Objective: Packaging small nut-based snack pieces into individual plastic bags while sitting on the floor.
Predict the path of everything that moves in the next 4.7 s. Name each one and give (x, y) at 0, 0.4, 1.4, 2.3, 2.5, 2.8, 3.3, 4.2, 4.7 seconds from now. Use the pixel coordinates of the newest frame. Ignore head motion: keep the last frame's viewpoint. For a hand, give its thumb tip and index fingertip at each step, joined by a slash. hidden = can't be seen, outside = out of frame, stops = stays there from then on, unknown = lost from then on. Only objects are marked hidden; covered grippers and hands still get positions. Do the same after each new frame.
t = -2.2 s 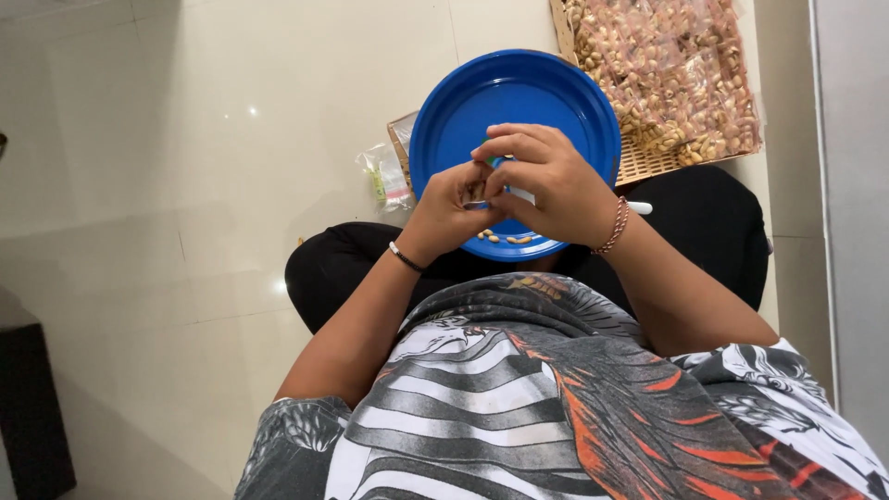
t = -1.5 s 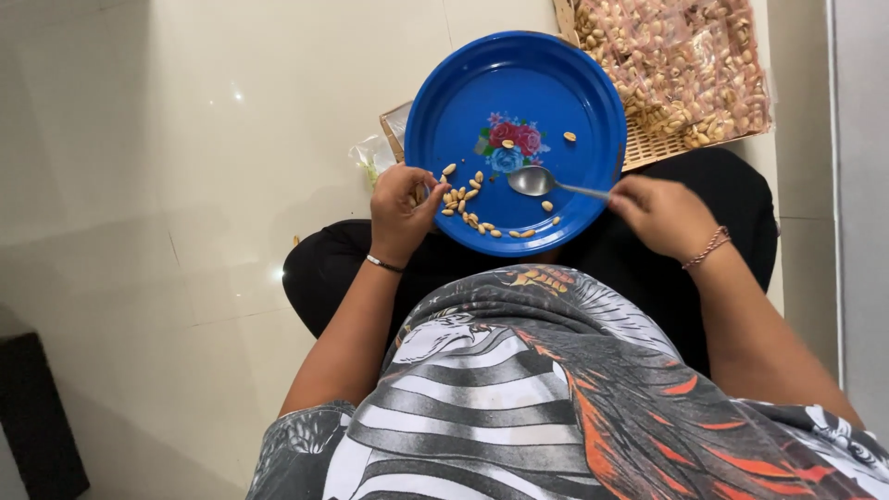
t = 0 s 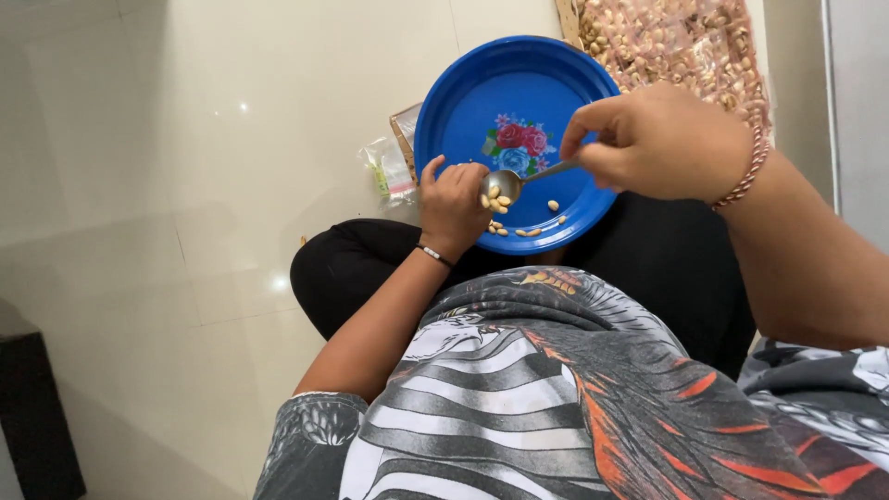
metal spoon: (531, 176) (520, 170) (569, 195) (610, 168) stops
small clear bag of peanuts: (479, 196) (490, 188) (482, 169) (544, 132) (557, 84) (554, 87) (553, 102) (555, 116) (554, 123)
left hand: (491, 184)/(486, 176) (502, 186)/(493, 176) (515, 171)/(501, 167) (571, 154)/(557, 144) (581, 111)/(572, 78) (572, 107)/(559, 93) (567, 106)/(557, 81) (551, 97)/(558, 98) (548, 110)/(553, 103)
right hand: (589, 155)/(578, 157) (532, 157)/(559, 147) (627, 205)/(620, 192) (551, 138)/(559, 127) (578, 76)/(581, 74) (577, 85)/(574, 66) (565, 99)/(573, 84) (565, 115)/(572, 95) (568, 120)/(576, 116)

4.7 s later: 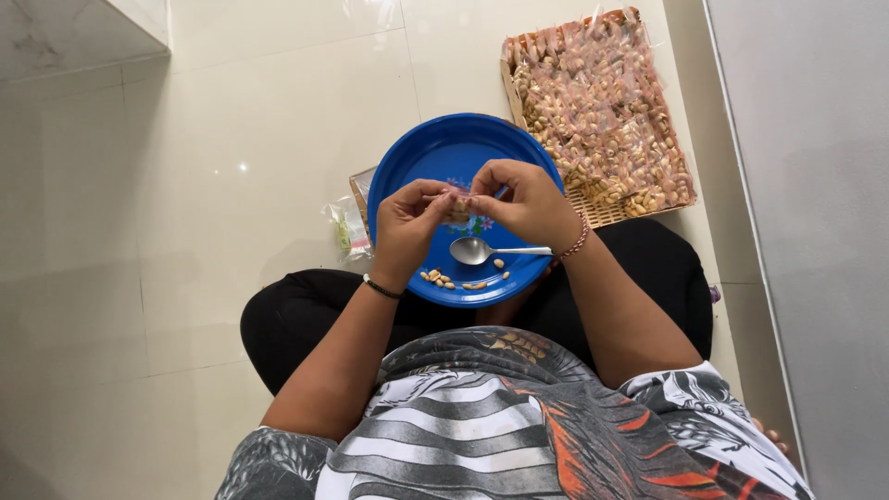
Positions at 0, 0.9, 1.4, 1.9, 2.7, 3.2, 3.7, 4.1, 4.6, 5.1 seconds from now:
small clear bag of peanuts: (458, 207) (461, 201) (466, 201) (466, 206) (470, 193) (464, 193) (461, 186) (450, 184) (482, 201) (665, 181)
left hand: (453, 196)/(457, 190) (451, 187)/(460, 186) (465, 194)/(466, 188) (462, 193)/(466, 195) (489, 212)/(468, 176) (457, 196)/(453, 176) (468, 203)/(445, 162) (449, 199)/(448, 179) (484, 218)/(468, 180) (313, 194)/(297, 182)
right hand: (471, 205)/(477, 202) (477, 198)/(479, 200) (477, 199)/(478, 197) (476, 198)/(478, 201) (470, 191)/(472, 189) (474, 210)/(476, 205) (477, 206)/(477, 196) (456, 210)/(471, 187) (480, 215)/(478, 192) (667, 185)/(672, 184)

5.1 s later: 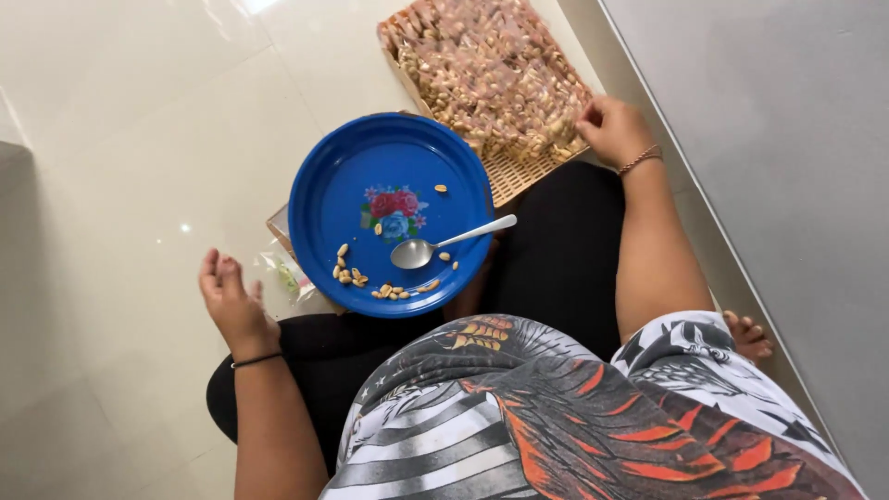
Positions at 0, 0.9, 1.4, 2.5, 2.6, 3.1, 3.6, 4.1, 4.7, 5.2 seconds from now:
blue plastic plate with flower print: (392, 214) (398, 220) (394, 207) (382, 194) stops
metal spoon: (447, 242) (447, 242) (447, 242) (447, 242) (447, 242) (447, 242) (447, 242) (447, 242) (380, 212) (357, 221)
small rectangular wicker box: (282, 228) (286, 237) (287, 233) (282, 201) stops
left hand: (226, 257)/(209, 249) (270, 248)/(295, 252) (243, 245)/(287, 245) (268, 254)/(200, 262) (263, 252)/(196, 260) (247, 254)/(226, 243) (207, 389)/(166, 389) (240, 388)/(196, 377) (229, 373)/(198, 371) (295, 334)/(248, 320)
right hand: (579, 129)/(584, 126) (481, 172)/(480, 162) (467, 162)/(474, 156) (482, 245)/(495, 231) (491, 245)/(503, 215) (490, 246)/(496, 233) (450, 287)/(439, 277) (423, 301)/(425, 303) (413, 200)/(419, 201) (385, 200)/(387, 205)

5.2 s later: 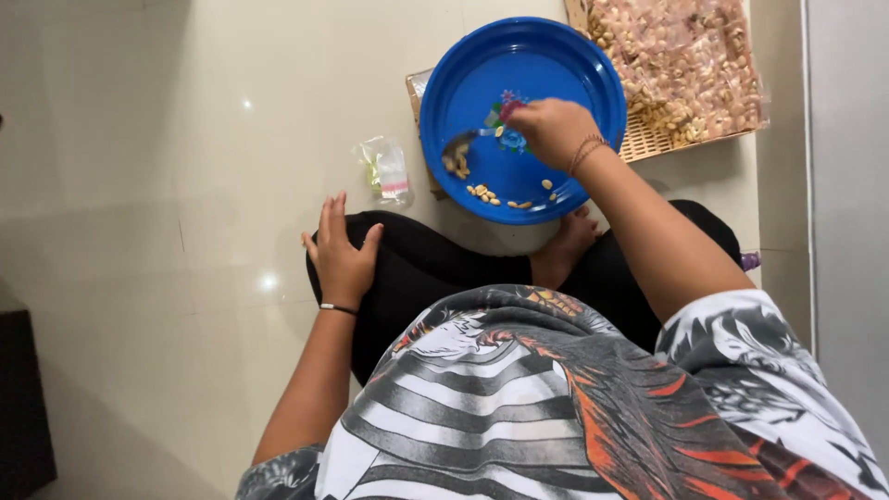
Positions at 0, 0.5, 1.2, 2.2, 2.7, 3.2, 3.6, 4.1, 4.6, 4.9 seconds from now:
metal spoon: (486, 132) (556, 139) (588, 143) (638, 134) stops
small clear zip bag: hidden hidden hidden hidden hidden hidden (489, 160) (557, 161) (599, 178) (559, 145)
clear pack of empty plastic bags: (385, 171) (398, 174) (387, 180) (466, 154) (474, 181) (472, 187) (445, 186) (391, 170) (417, 149) (417, 149)
left hand: (382, 223)/(343, 193) (402, 180)/(374, 148) (382, 182)/(343, 154) (463, 163)/(409, 119) (482, 168)/(464, 158) (478, 171)/(457, 150) (446, 173)/(423, 152) (415, 144)/(356, 146) (435, 67)/(413, 55) (554, 167)/(551, 161)
right hand: (519, 122)/(518, 128) (591, 138)/(592, 143) (627, 161)/(616, 152) (483, 144)/(506, 139) (486, 144)/(485, 142) (488, 154)/(484, 157) (505, 133)/(494, 140) (559, 126)/(548, 124) (615, 140)/(604, 128) (576, 135)/(573, 118)

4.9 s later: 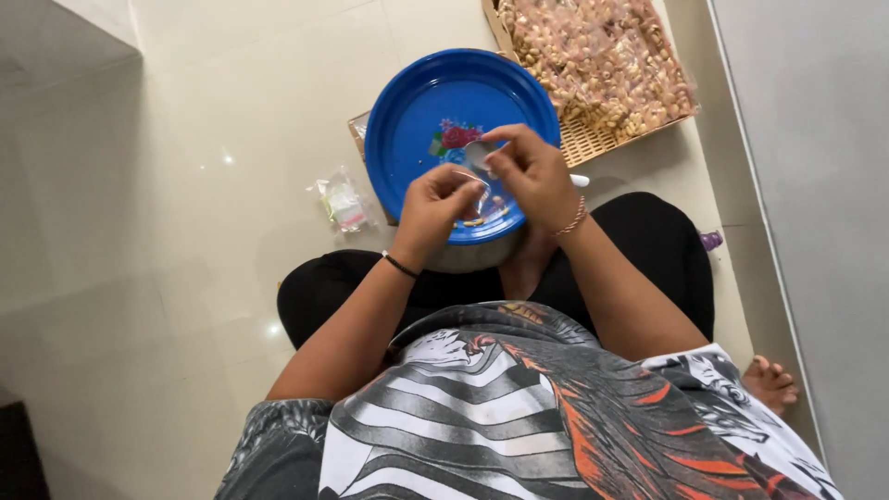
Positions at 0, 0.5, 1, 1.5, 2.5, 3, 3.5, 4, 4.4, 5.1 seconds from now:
metal spoon: (572, 179) (572, 179) (572, 179) (572, 179) (572, 179) (572, 179) (572, 179) (572, 179) (532, 153) (563, 134)
small clear zip bag: (481, 167) (460, 183) (465, 200) (451, 214) (452, 224) (452, 228) (452, 232) (431, 231) (423, 220) (420, 220)
left hand: (480, 187)/(478, 182) (450, 181)/(440, 168) (465, 210)/(464, 207) (446, 220)/(453, 219) (446, 224)/(455, 232) (444, 240)/(448, 251) (456, 253)/(456, 200) (451, 237)/(437, 207) (447, 226)/(421, 194) (448, 225)/(422, 196)
right hand: (493, 155)/(486, 140) (478, 178)/(473, 182) (461, 204)/(480, 211) (462, 220)/(469, 225) (457, 222)/(467, 226) (460, 218)/(473, 218) (466, 228)/(458, 226) (483, 218)/(472, 210) (577, 176)/(584, 169) (624, 151)/(608, 144)

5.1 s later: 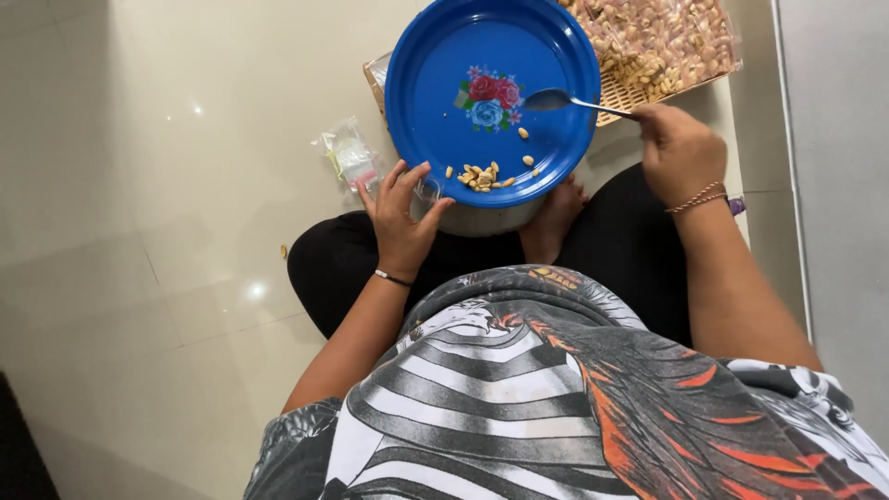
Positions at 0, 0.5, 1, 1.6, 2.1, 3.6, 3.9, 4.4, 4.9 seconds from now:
metal spoon: (583, 104) (512, 175) (523, 150) (506, 155) (536, 145) (474, 120) (521, 125) (532, 128) (505, 156)
small clear zip bag: (426, 193) (425, 192) (422, 192) (424, 192) (453, 172) (403, 135) (397, 143) (409, 156) (411, 160)
left hand: (455, 200)/(429, 168) (455, 201)/(428, 168) (453, 200)/(424, 167) (454, 197)/(425, 163) (480, 186)/(455, 146) (438, 144)/(410, 102) (430, 152)/(400, 113) (439, 166)/(411, 127) (441, 168)/(412, 129)
right hand: (648, 125)/(632, 117) (565, 177)/(555, 174) (579, 120)/(571, 136) (579, 119)/(560, 141) (619, 68)/(604, 106) (526, 109)/(513, 106) (581, 106)/(568, 107) (585, 141)/(571, 134) (558, 136)/(549, 137)

